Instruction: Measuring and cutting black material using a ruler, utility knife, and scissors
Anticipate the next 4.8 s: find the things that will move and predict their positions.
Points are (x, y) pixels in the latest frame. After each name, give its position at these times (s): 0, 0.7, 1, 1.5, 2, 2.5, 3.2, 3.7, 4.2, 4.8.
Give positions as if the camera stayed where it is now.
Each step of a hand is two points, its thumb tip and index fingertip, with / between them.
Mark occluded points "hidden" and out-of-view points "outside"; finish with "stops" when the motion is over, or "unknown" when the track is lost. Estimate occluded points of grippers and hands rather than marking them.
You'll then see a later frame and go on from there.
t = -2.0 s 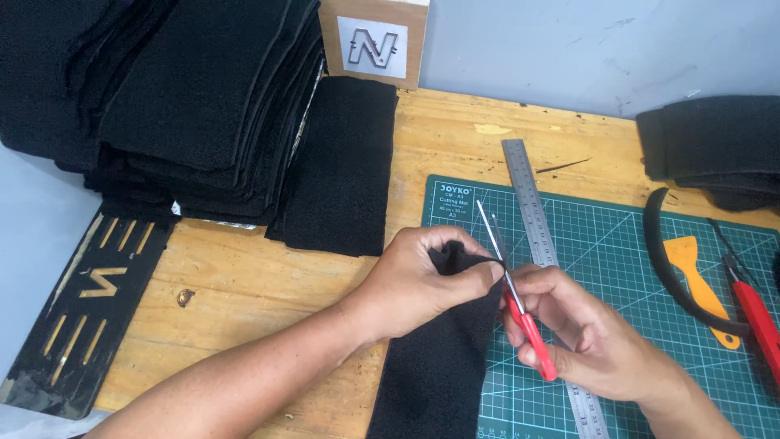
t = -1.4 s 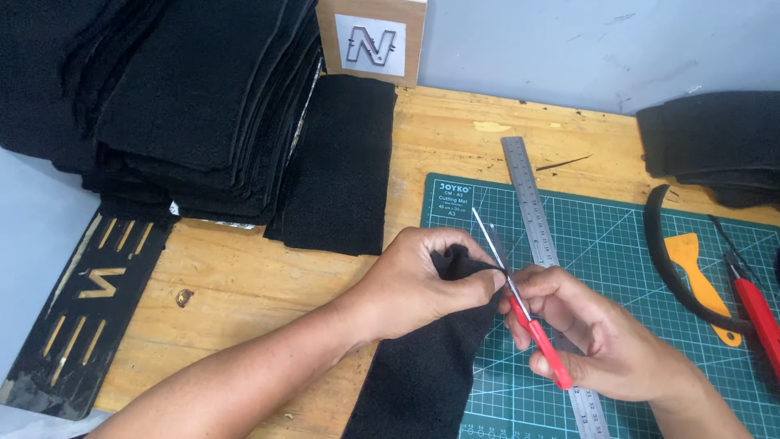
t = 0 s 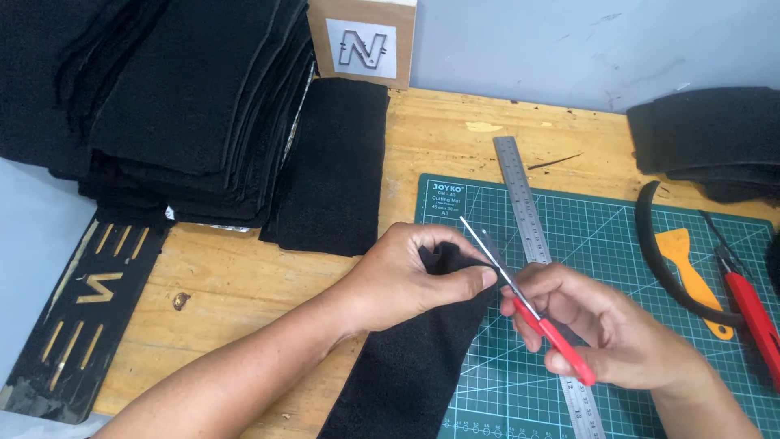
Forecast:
red-handled scissors: (526, 305) (518, 303) (524, 302) (528, 286) (562, 240) (543, 258) (515, 277) (509, 283) stops
black fabric piece: (408, 362) (403, 360) (400, 361) (418, 357) (450, 338) (448, 335) (427, 342) stops
left hand: (492, 278)/(490, 270) (492, 281)/(487, 277) (491, 279)/(488, 276) (492, 272)/(492, 264) (474, 234)/(479, 218) (469, 229)/(474, 220) (477, 241)/(464, 231) (479, 244)/(466, 235) stops
right hand: (547, 365)/(516, 309) (534, 364)/(507, 312) (542, 365)/(519, 307) (542, 349)/(520, 293) (552, 292)/(548, 240) (540, 313)/(533, 256) (522, 335)/(505, 278) (513, 338)/(495, 279) stops

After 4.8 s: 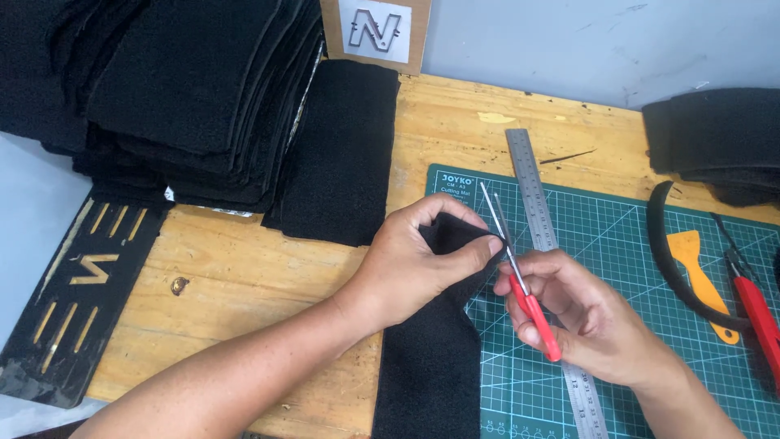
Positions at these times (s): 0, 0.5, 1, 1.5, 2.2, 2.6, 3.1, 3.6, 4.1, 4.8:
red-handled scissors: (518, 277) (522, 277) (527, 282) (523, 280) (546, 263) (547, 262) (534, 281) (528, 281) (527, 282) (537, 269)
black fabric piece: (433, 339) (428, 342) (425, 339) (424, 340) (457, 327) (452, 330) (426, 342) stops
left hand: (495, 240)/(482, 232) (497, 246)/(483, 237) (495, 245)/(482, 233) (495, 247)/(482, 238) (481, 219)/(484, 210) (485, 226)/(486, 216) (490, 240)/(488, 229) (492, 245)/(481, 227) (492, 245)/(479, 227) (489, 238)/(474, 223)
right hand: (521, 335)/(510, 278) (529, 339)/(516, 279) (536, 339)/(519, 282) (532, 340)/(524, 280) (546, 326)/(534, 262) (549, 322)/(534, 260) (545, 341)/(519, 276) (538, 339)/(519, 278) (537, 340)/(522, 279) (542, 326)/(532, 269)

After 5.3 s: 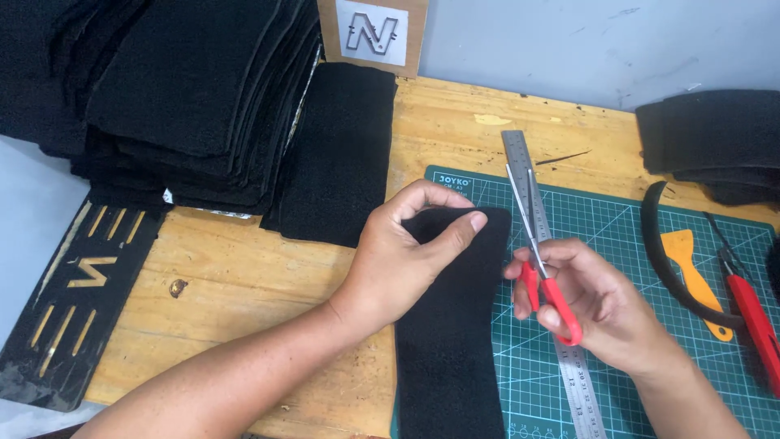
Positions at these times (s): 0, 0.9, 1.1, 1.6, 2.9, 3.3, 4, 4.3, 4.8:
black fabric piece: (446, 327) (448, 329) (437, 332) (435, 333) (429, 335) stops
left hand: (477, 218)/(467, 210) (482, 225)/(473, 217) (484, 228)/(476, 217) (486, 231)/(477, 222) stops
right hand: (541, 317)/(522, 260) (534, 317)/(539, 251) (531, 318)/(533, 254) (545, 322)/(542, 259) (537, 332)/(532, 271) (552, 332)/(534, 269) (543, 333)/(533, 271) (542, 336)/(534, 271) (555, 328)/(538, 269)

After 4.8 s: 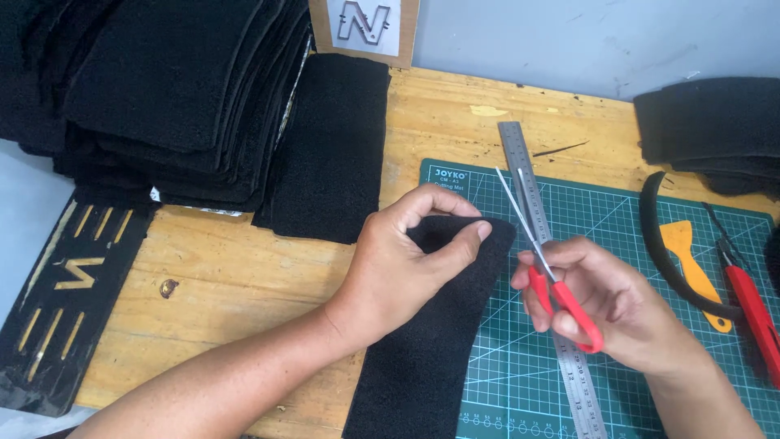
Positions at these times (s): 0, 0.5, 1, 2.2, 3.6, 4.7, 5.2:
red-handled scissors: (544, 263) (535, 272) (530, 266) (531, 266) (575, 231) (583, 237) (556, 259)
black fabric piece: (423, 334) (423, 335) (422, 335) (420, 335) (460, 322) (460, 335) (453, 333)
left hand: (482, 227)/(473, 221) (483, 231)/(475, 222) (482, 231)/(475, 223) (483, 231)/(474, 223) (480, 219)/(487, 205) (494, 240)/(505, 226) (484, 235)/(482, 215)
right hand: (552, 325)/(535, 265) (544, 329)/(529, 266) (533, 327)/(529, 268) (535, 328)/(530, 266) (548, 285)/(565, 233) (553, 291)/(562, 230) (539, 321)/(533, 250)

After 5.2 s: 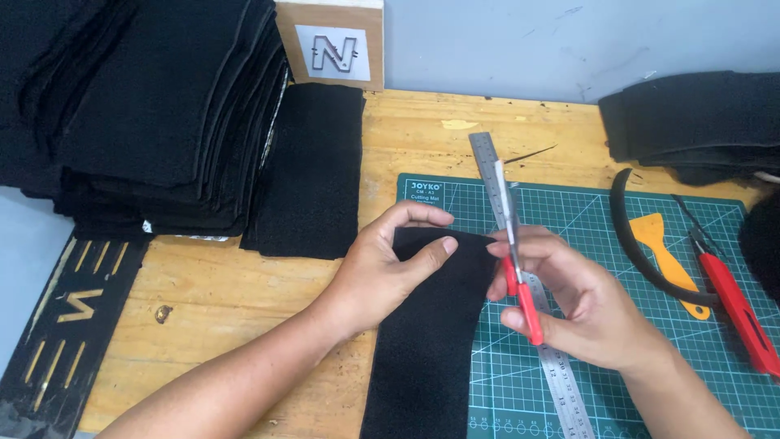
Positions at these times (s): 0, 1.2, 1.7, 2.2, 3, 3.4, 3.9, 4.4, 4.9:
red-handled scissors: (516, 260) (469, 294) (497, 282) (492, 278) (486, 275) (486, 276) (482, 280) (485, 287) (484, 287)
black fabric piece: (427, 337) (373, 338) (378, 333) stops
left hand: (450, 242)/(448, 223) (430, 228)/(438, 220) (448, 246)/(451, 244) (450, 260)/(461, 252) (449, 259)/(455, 259) (449, 259)/(456, 260) (450, 260)/(455, 264) stops
right hand: (505, 319)/(494, 253) (481, 353)/(460, 294) (503, 337)/(492, 280) (498, 333)/(492, 273) (497, 325)/(486, 273) (498, 324)/(485, 274) (491, 337)/(481, 281) (498, 344)/(484, 290) (496, 346)/(485, 296)

